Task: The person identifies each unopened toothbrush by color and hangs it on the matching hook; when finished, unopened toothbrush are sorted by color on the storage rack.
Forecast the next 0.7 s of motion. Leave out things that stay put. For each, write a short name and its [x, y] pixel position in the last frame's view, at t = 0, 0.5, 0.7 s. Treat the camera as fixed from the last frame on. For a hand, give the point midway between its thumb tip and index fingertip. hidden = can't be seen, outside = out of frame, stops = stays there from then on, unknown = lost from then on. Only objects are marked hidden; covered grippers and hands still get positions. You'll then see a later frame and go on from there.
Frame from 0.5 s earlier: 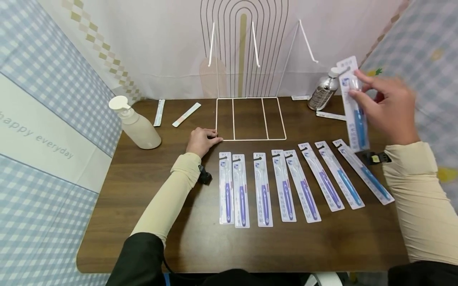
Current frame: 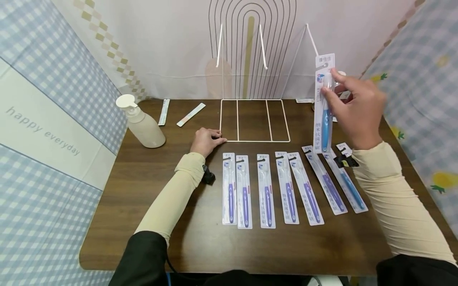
blue packaged toothbrush: [324, 104] [303, 81] [300, 70]
right hand: [329, 78] [312, 64] [310, 53]

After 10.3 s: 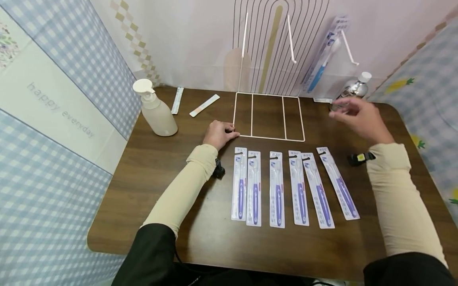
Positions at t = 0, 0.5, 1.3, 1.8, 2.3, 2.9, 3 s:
purple packaged toothbrush: [338, 183] [338, 183] [339, 181] [341, 143] [302, 103] [281, 73] [279, 66]
right hand: [332, 110] [335, 158] [333, 158] [343, 122] [309, 79] [290, 60] [288, 54]

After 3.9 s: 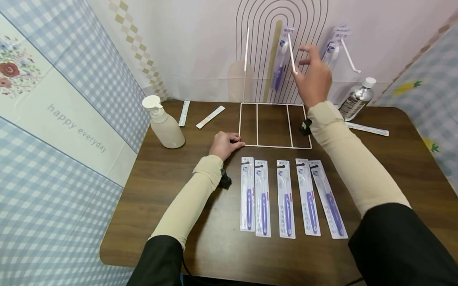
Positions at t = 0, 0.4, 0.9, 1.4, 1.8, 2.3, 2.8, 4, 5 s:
purple packaged toothbrush: [328, 199] [328, 199] [328, 199] [329, 199] [326, 163] [305, 116] [286, 99] [282, 63] [282, 63]
right hand: [298, 57] [317, 107] [325, 169] [322, 173] [325, 142] [309, 92] [291, 80] [299, 63] [307, 169]

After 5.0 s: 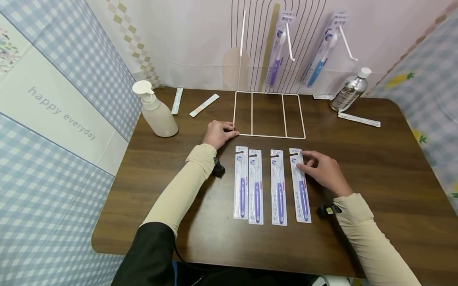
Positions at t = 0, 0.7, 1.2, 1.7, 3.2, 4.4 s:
purple packaged toothbrush: [300, 185] [297, 152] [293, 98] [282, 86] [278, 52] [278, 52]
right hand: [300, 159] [301, 132] [303, 79] [291, 67] [292, 111] [283, 156]

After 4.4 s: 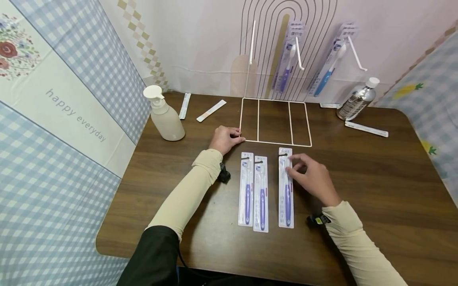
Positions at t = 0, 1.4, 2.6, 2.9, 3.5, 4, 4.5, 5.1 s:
purple packaged toothbrush: [286, 188] [291, 95] [290, 64] stops
purple packaged toothbrush: [260, 194] [260, 194] [260, 194] [260, 194] [261, 193] [272, 177] [301, 114] [291, 95]
right hand: [290, 163] [301, 74] [292, 94] [280, 133] [264, 170] [275, 154] [308, 94] [298, 77]

